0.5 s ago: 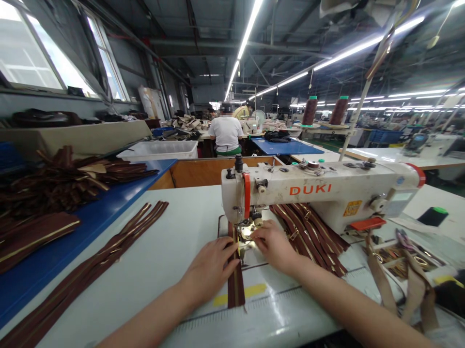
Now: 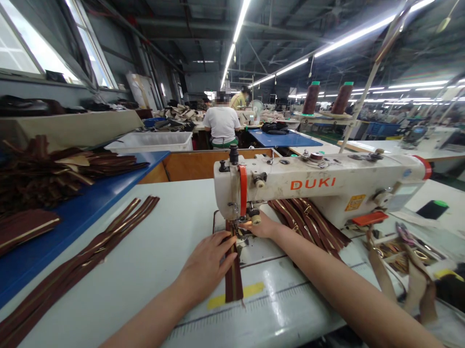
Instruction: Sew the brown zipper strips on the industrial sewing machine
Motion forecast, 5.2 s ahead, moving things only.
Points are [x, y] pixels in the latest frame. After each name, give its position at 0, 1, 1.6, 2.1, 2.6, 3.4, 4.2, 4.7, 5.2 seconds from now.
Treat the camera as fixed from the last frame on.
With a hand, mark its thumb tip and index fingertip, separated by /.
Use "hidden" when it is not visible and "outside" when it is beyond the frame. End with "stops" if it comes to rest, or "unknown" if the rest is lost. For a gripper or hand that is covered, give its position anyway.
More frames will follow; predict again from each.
brown zipper strip with gold teeth: [232, 253] [235, 252] [237, 251] [237, 251] [236, 252] [235, 249] [238, 252] [233, 237] [236, 242]
left hand: [233, 252]/[237, 241] [237, 254]/[240, 243] [238, 252]/[241, 241] [237, 254]/[240, 242] [236, 255]/[239, 241] [235, 255]/[239, 241] [235, 256]/[239, 244] [234, 266]/[239, 247] [239, 301]/[248, 281]

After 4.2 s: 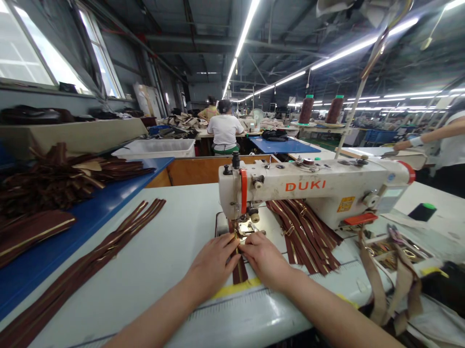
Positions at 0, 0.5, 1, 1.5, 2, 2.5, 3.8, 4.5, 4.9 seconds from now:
brown zipper strip with gold teeth: [238, 249] [233, 236] [236, 240] [235, 248] stops
left hand: [235, 254]/[239, 243] [233, 264]/[238, 246] [238, 294]/[247, 276] [239, 297]/[248, 282] [237, 298]/[248, 284] [236, 296]/[247, 285] [233, 288]/[252, 283] [232, 295]/[250, 285] [233, 293]/[252, 283]
right hand: [241, 253]/[237, 255] [245, 260]/[244, 260] [253, 280]/[248, 284] [253, 285]/[246, 292] [249, 289]/[244, 288] [248, 296]/[245, 293] [254, 287]/[248, 290] [249, 254]/[246, 259] [242, 254]/[244, 259]

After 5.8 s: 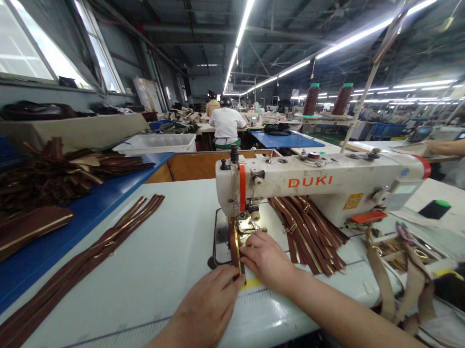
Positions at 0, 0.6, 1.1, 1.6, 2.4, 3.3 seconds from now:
brown zipper strip with gold teeth: [235, 246] [234, 234] [234, 226] [233, 231] [232, 222] [223, 229]
left hand: [232, 294]/[253, 281] [234, 276]/[247, 268] [235, 254]/[244, 246] [231, 262]/[237, 249] [229, 238]/[236, 232] [216, 257]/[227, 249]
right hand: [240, 258]/[243, 260] [240, 246]/[243, 250] [241, 242]/[241, 244] [243, 252]/[243, 254] [242, 242]/[242, 245] [252, 235]/[248, 239]

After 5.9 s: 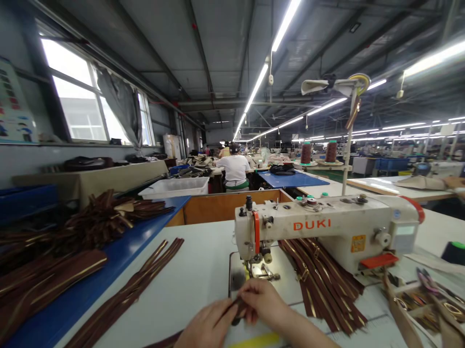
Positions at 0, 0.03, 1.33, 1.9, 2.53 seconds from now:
brown zipper strip with gold teeth: [190, 331] [185, 333] [164, 340] [173, 337] [178, 335]
left hand: [223, 326]/[244, 309] [223, 326]/[244, 309] [238, 305]/[245, 311] [234, 306]/[247, 309] [232, 313]/[249, 308]
right hand: [233, 292]/[236, 300] [233, 291]/[237, 300] [254, 296]/[252, 304] stops

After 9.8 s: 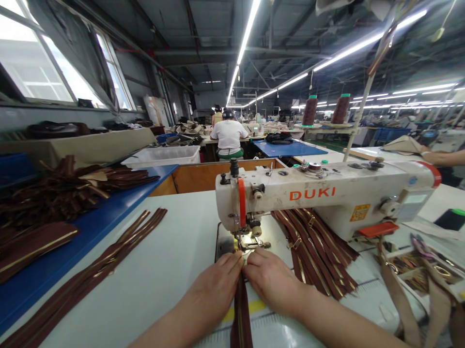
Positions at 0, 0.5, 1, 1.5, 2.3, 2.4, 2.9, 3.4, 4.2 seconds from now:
brown zipper strip with gold teeth: [241, 314] [240, 305] [241, 298] [243, 296] [245, 310] [245, 311] [239, 312] [238, 309] [233, 321]
left hand: [235, 278]/[248, 263] [229, 278]/[244, 262] [231, 273]/[245, 260] [235, 267]/[248, 257] [236, 264]/[246, 256] [237, 262]/[246, 256] [236, 270]/[246, 263] [236, 267]/[246, 262] [233, 283]/[247, 270]
right hand: [246, 275]/[246, 279] [245, 276]/[245, 279] [245, 273]/[246, 275] [246, 267]/[246, 269] [248, 267]/[247, 271] [248, 267]/[248, 271] [246, 275]/[245, 278] [247, 276]/[245, 278] [247, 259]/[241, 258]

